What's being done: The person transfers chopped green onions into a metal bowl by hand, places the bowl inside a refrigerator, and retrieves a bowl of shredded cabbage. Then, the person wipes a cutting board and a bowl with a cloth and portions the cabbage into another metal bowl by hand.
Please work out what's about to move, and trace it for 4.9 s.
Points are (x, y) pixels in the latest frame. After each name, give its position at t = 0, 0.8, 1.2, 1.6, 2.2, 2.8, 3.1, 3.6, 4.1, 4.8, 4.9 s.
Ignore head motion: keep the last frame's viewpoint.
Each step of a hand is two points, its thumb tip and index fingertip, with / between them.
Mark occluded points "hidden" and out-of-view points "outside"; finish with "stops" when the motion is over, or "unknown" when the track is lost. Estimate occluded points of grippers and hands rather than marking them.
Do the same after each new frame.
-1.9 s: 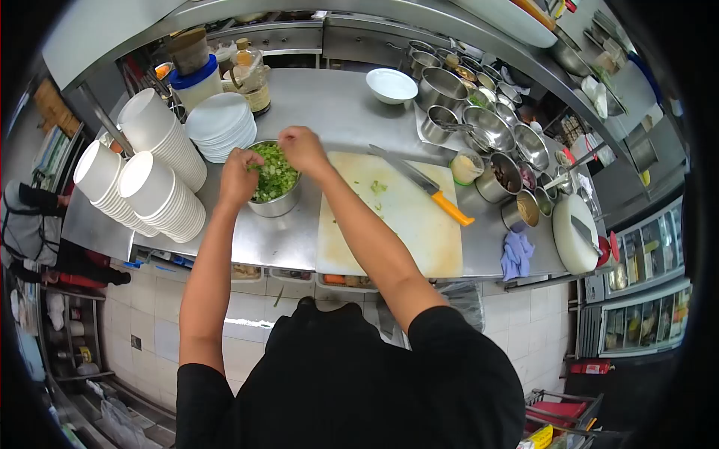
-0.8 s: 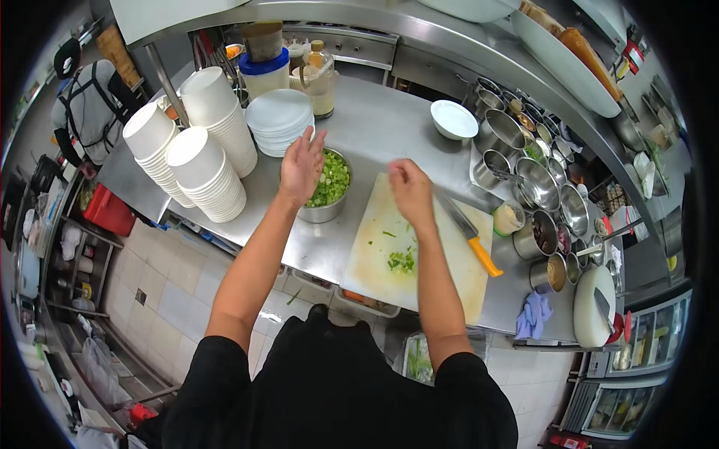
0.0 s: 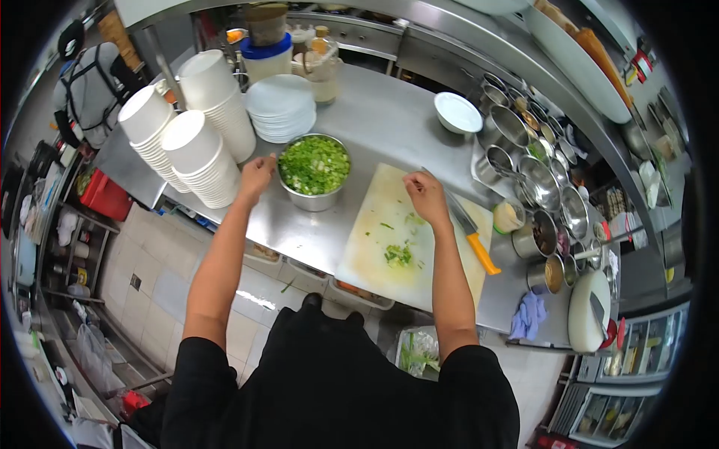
metal pot of chopped green onions: (313, 171) (307, 182) (287, 290) (314, 333) (389, 340) (380, 337) (374, 331) (395, 331) (375, 338) (293, 322) (290, 318)
loose chopped green onion pieces: (399, 254) (403, 248) (384, 239) (392, 252) (413, 293) (398, 287) (363, 237) (415, 313) (385, 341) hidden hidden
left hand: (274, 159)/(273, 167) (255, 195)/(260, 198) (234, 301)/(243, 301) (273, 333)/(278, 335) (364, 325)/(360, 327) (351, 327)/(349, 330) (346, 324)/(344, 326) (368, 323)/(367, 328) (354, 329)/(352, 331) (275, 320)/(277, 322) (272, 318)/(274, 321)
right hand: (406, 183)/(405, 180) (389, 257)/(423, 215) (369, 245)/(376, 217) (398, 254)/(399, 245) (407, 297)/(408, 292) (395, 292)/(393, 288) (363, 233)/(366, 232) (414, 306)/(417, 305) (387, 336)/(393, 326) (299, 253)/(295, 251) (305, 285)/(300, 284)

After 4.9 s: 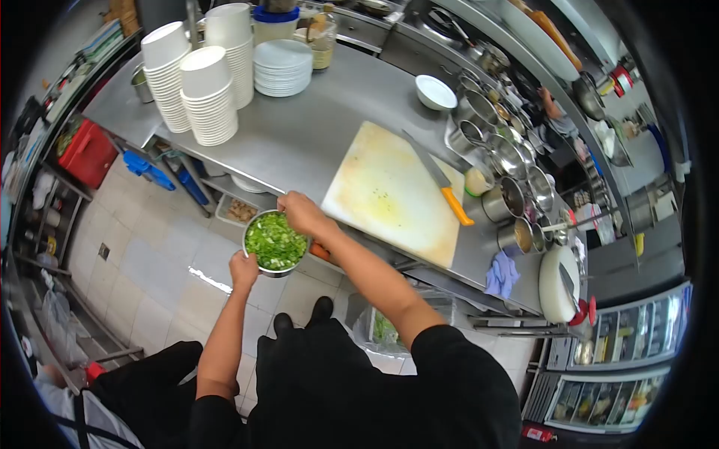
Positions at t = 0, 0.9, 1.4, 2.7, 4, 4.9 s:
metal pot of chopped green onions: (275, 242) (342, 261) (359, 270) (309, 295) (512, 400) (579, 373)
left hand: (251, 256)/(253, 262) (315, 264)/(314, 269) (332, 271)/(331, 278) (285, 294)/(280, 301) (515, 388)/(510, 387) (581, 364)/(579, 365)
right hand: (291, 215)/(286, 214) (385, 197)/(389, 199) (397, 224)/(396, 222) (334, 307)/(336, 292) (523, 412)/(527, 412) (497, 422)/(500, 424)

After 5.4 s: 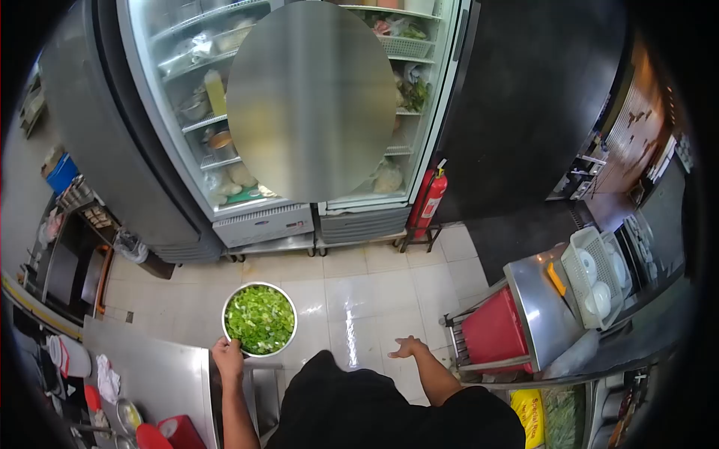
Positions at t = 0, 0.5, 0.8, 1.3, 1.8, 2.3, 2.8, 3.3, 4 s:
metal pot of chopped green onions: (259, 320) (314, 278) (342, 271) (387, 272) (435, 278) (441, 265) (396, 196) (396, 143) (399, 131)
glass refrigerator door: (388, 107) (388, 107) (367, 103) (364, 94) (388, 114) (306, 97) (296, 115) stops
left hand: (236, 340)/(237, 346) (289, 292)/(288, 296) (328, 290)/(331, 291) (371, 287)/(372, 290) (416, 282)/(411, 289) (422, 266)/(420, 268) (381, 206)/(383, 210) (383, 147)/(385, 151) (390, 134)/(390, 135)
right hand: (393, 347)/(400, 342) (428, 201)/(434, 186) (438, 127)/(442, 130) (441, 118)/(437, 124) (445, 168)/(450, 173) (422, 237)/(412, 229) (419, 192)/(420, 190) (428, 212)/(428, 214) (427, 207)/(426, 212)

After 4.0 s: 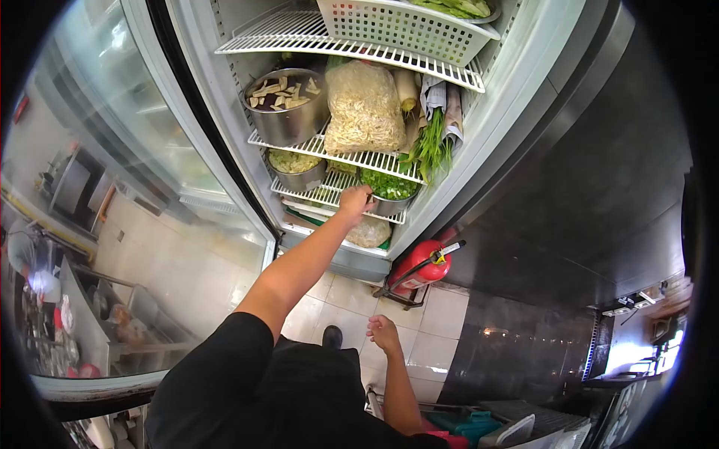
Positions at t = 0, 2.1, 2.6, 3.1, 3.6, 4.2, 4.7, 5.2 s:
metal pot of shredded cabbage: (295, 168) (236, 438) (113, 400) (81, 360) stops
left hand: (370, 189)/(370, 191) (195, 436)/(195, 436) outside outside unknown
right hand: (372, 321)/(368, 324) (264, 433)/(261, 433) (125, 398)/(123, 396) (86, 357)/(87, 356) (79, 369)/(83, 362) unknown

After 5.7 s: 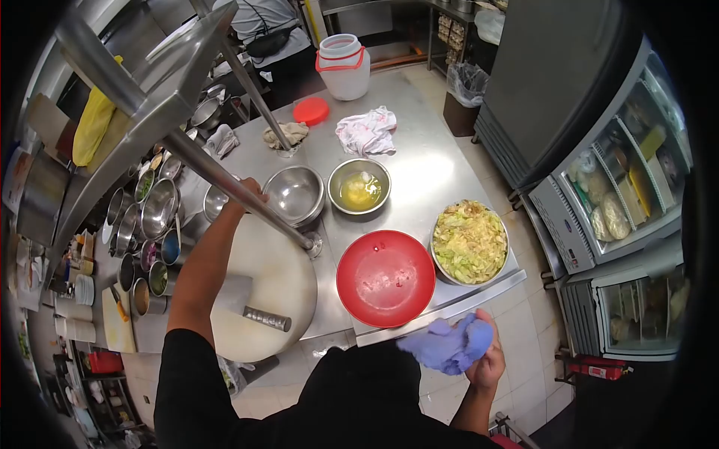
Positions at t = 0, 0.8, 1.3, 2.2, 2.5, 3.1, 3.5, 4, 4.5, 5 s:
purple cloth: (447, 343) (430, 360) outside (311, 448) outside outside (315, 418) (302, 405) (298, 434) (298, 424)
empty steel bowl: (293, 195) (201, 208) outside outside outside outside outside (284, 419) outside outside
left hand: (265, 201)/(255, 195) (173, 220)/(173, 220) outside outside outside outside outside outside outside outside
right hand: (487, 342)/(473, 316) (442, 354)/(442, 328) outside/(287, 423) outside outside outside (301, 420)/(294, 419) (295, 409)/(296, 400) (298, 436)/(290, 437) (288, 428)/(283, 429)

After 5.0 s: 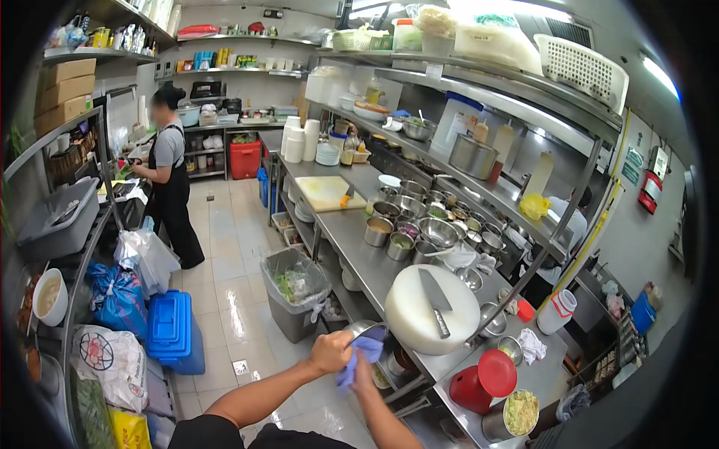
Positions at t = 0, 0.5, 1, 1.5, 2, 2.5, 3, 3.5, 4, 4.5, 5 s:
purple cloth: (358, 358) (350, 375) (322, 354) (248, 365) (245, 352) (354, 351) (458, 333) (397, 337) (407, 254) (406, 273) (406, 273)
empty steel bowl: (363, 338) (336, 374) (302, 363) (237, 364) (220, 323) (336, 356) (300, 375) (306, 400) (314, 396) (384, 398) (445, 438)
left hand: (348, 345)/(346, 343) (322, 365)/(323, 361) (286, 366)/(288, 361) (227, 365)/(224, 363) (229, 353)/(228, 356) (315, 356)/(320, 347) (281, 372)/(282, 371) (288, 403)/(284, 404) (294, 395)/(291, 394) (366, 388)/(371, 382) (429, 436)/(430, 432)
right hand: (355, 350)/(348, 346) (337, 358)/(344, 354) (306, 347)/(310, 339) (243, 372)/(242, 360) (235, 349)/(237, 345) (347, 348)/(337, 344) (463, 321)/(466, 315) (397, 324)/(397, 321) (385, 253)/(391, 251) (544, 385)/(548, 376) (524, 411)/(528, 392)

